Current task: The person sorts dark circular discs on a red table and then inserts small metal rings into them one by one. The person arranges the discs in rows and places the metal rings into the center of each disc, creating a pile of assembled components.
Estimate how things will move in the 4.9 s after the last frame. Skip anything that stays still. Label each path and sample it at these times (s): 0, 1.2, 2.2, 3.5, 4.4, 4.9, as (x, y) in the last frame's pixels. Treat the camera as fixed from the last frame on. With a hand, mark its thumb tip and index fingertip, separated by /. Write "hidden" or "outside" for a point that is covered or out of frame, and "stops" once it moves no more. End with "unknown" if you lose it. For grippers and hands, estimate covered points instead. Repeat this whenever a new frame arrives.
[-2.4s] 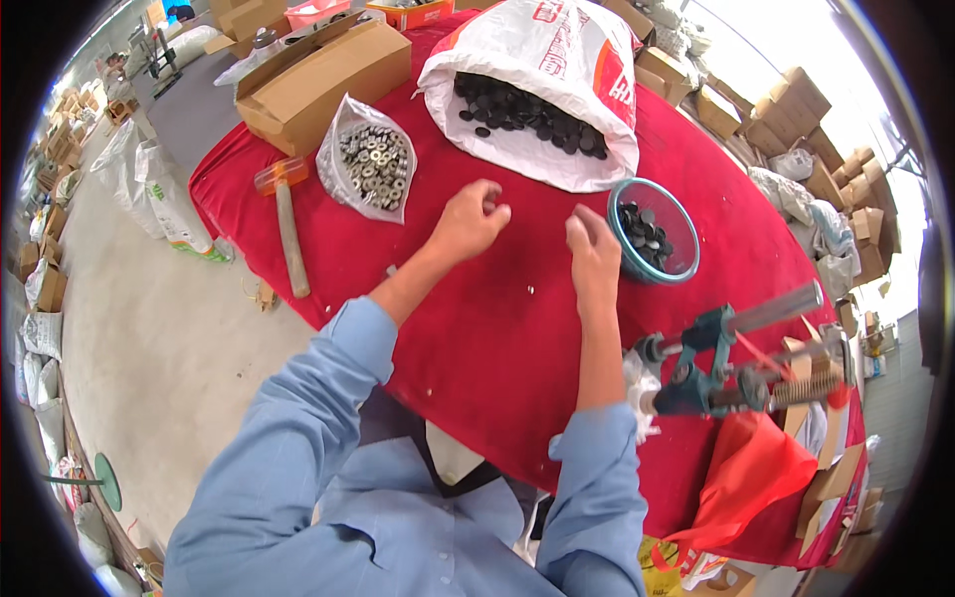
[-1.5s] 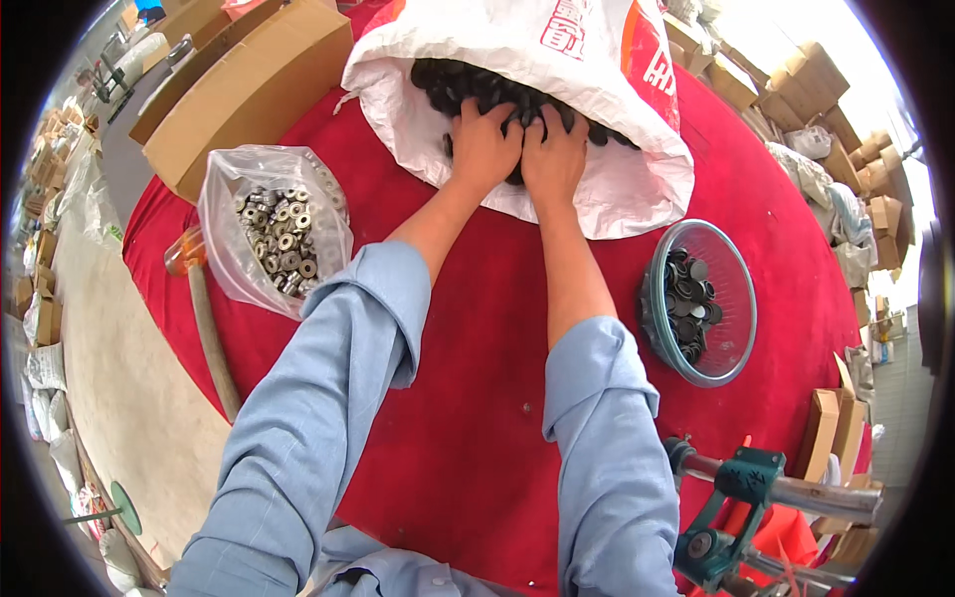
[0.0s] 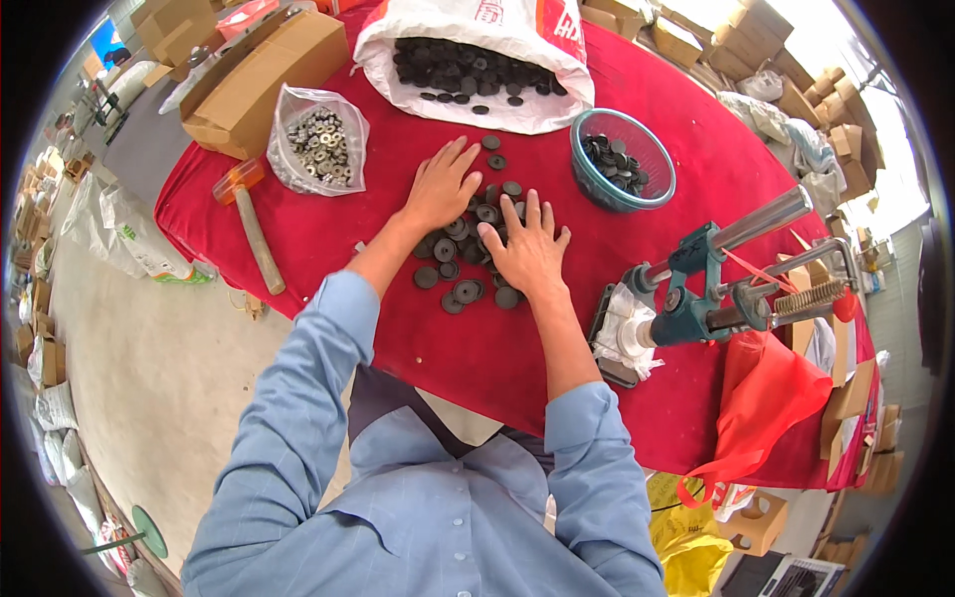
bunch of dark discs: (472, 248) (474, 277) stops
dark round disc: hidden (476, 203) (440, 182) (430, 184) stops
dark round disc: (491, 142) (491, 142) (508, 191) (490, 173) stops
left hand: (477, 177)/(474, 145) (469, 221)/(490, 195) (443, 177)/(442, 166) (446, 239)/(451, 224) (422, 217)/(419, 201) (423, 218)/(416, 215)
right hand: (483, 231)/(509, 200) (553, 242)/(556, 236) (511, 190)/(521, 187) (543, 200)/(545, 191) (525, 205)/(530, 196) (530, 250)/(533, 234)

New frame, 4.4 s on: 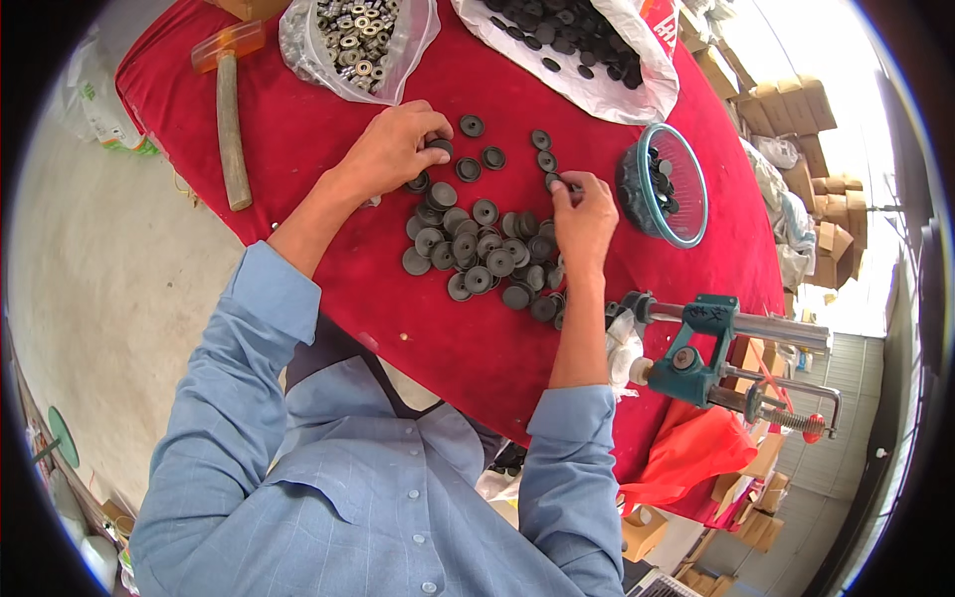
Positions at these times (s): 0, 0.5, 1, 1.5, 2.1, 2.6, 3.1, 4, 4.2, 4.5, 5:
left hand: (442, 156)/(446, 137) (447, 160)/(440, 153) (515, 241)/(537, 226) (519, 220)/(528, 193) (514, 233)/(525, 217) (506, 236)/(525, 216) (511, 234)/(524, 213) (444, 136)/(444, 112) (434, 159)/(441, 134) (446, 160)/(452, 138) (471, 215)/(497, 164)
right hand: (560, 186)/(567, 178) (549, 237)/(556, 220) (549, 241)/(559, 219) (549, 246)/(557, 228) (543, 256)/(551, 240) (523, 241)/(537, 216) (576, 212)/(591, 196) (556, 230)/(568, 218) (552, 248)/(560, 241) (561, 228)/(569, 216) (480, 226)/(517, 185)

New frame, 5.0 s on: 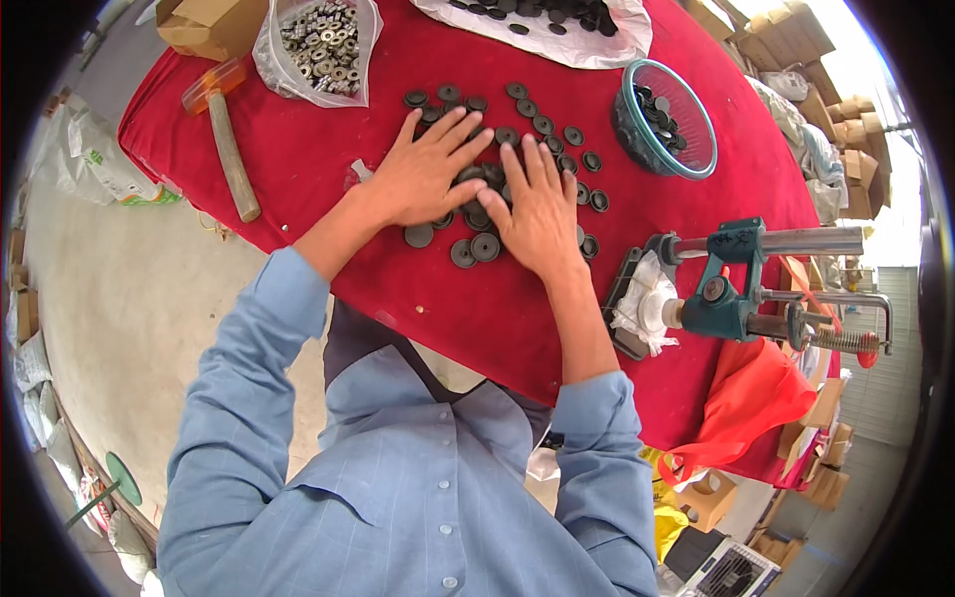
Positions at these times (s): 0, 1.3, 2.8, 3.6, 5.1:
left hand: (472, 186)/(487, 133) (444, 172)/(460, 146) (435, 133)/(447, 106) (416, 166)/(409, 152) (386, 208)/(387, 190)
right hand: (481, 194)/(511, 148) (563, 239)/(569, 225) (488, 160)/(487, 144) (506, 173)/(516, 146) (475, 204)/(477, 188)

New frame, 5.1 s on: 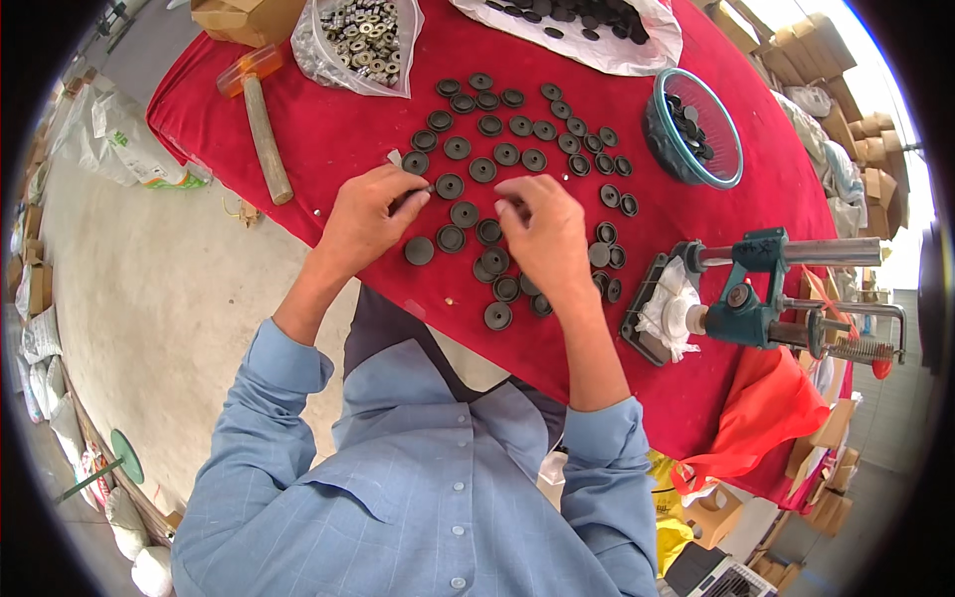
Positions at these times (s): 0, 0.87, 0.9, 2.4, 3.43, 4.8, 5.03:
dark round disc: (419, 251) (419, 251) (419, 251) (419, 251) (420, 250) (398, 227) (398, 227)
left hand: (420, 199)/(423, 182) (503, 251)/(508, 226) (509, 254)/(513, 229) (534, 220)/(529, 215) (420, 263)/(419, 232) (486, 235)/(487, 215) (489, 279)/(495, 253)
right hand: (509, 202)/(512, 186) (582, 238)/(603, 219) (585, 233)/(606, 214) (625, 247)/(627, 233) (639, 239)/(643, 223) (545, 245)/(552, 221) (524, 300)/(535, 262)

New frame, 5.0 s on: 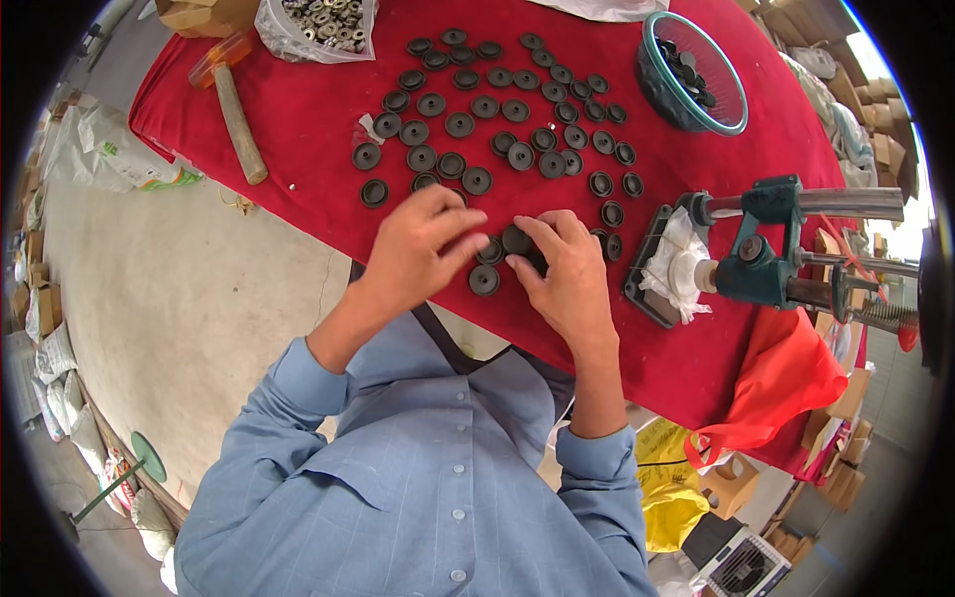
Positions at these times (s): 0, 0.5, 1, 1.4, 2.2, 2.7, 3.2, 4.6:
left hand: (476, 239)/(479, 211) (483, 274)/(489, 229) (533, 279)/(542, 242) (549, 274)/(570, 246) (497, 276)/(506, 248) (491, 247)/(495, 235) (430, 224)/(414, 175) (484, 79)/(465, 24)
right hand: (516, 259)/(524, 217) (547, 204)/(554, 184) (623, 264)/(637, 235) (575, 276)/(592, 253) (591, 281)/(600, 266) (604, 260)/(614, 241) (601, 270)/(623, 246) (565, 304)/(598, 266)

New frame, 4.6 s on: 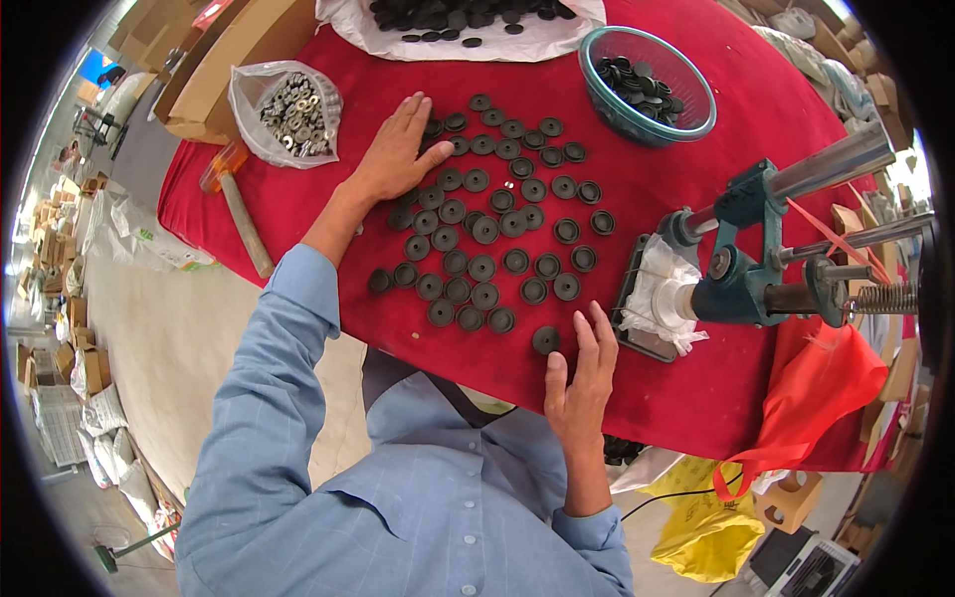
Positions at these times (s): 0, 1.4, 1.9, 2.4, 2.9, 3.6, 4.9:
left hand: (450, 150)/(424, 100) (477, 288)/(453, 213) (503, 281)/(518, 236) (487, 267)/(489, 217) (395, 291)/(386, 253) (465, 305)/(427, 230) (399, 442)/(405, 447)
right hand: (553, 355)/(579, 313) (503, 291)/(555, 236) (552, 303)/(580, 262) (551, 264)/(579, 221) (528, 285)/(547, 245) (516, 317)/(570, 262) (572, 473)/(564, 476)

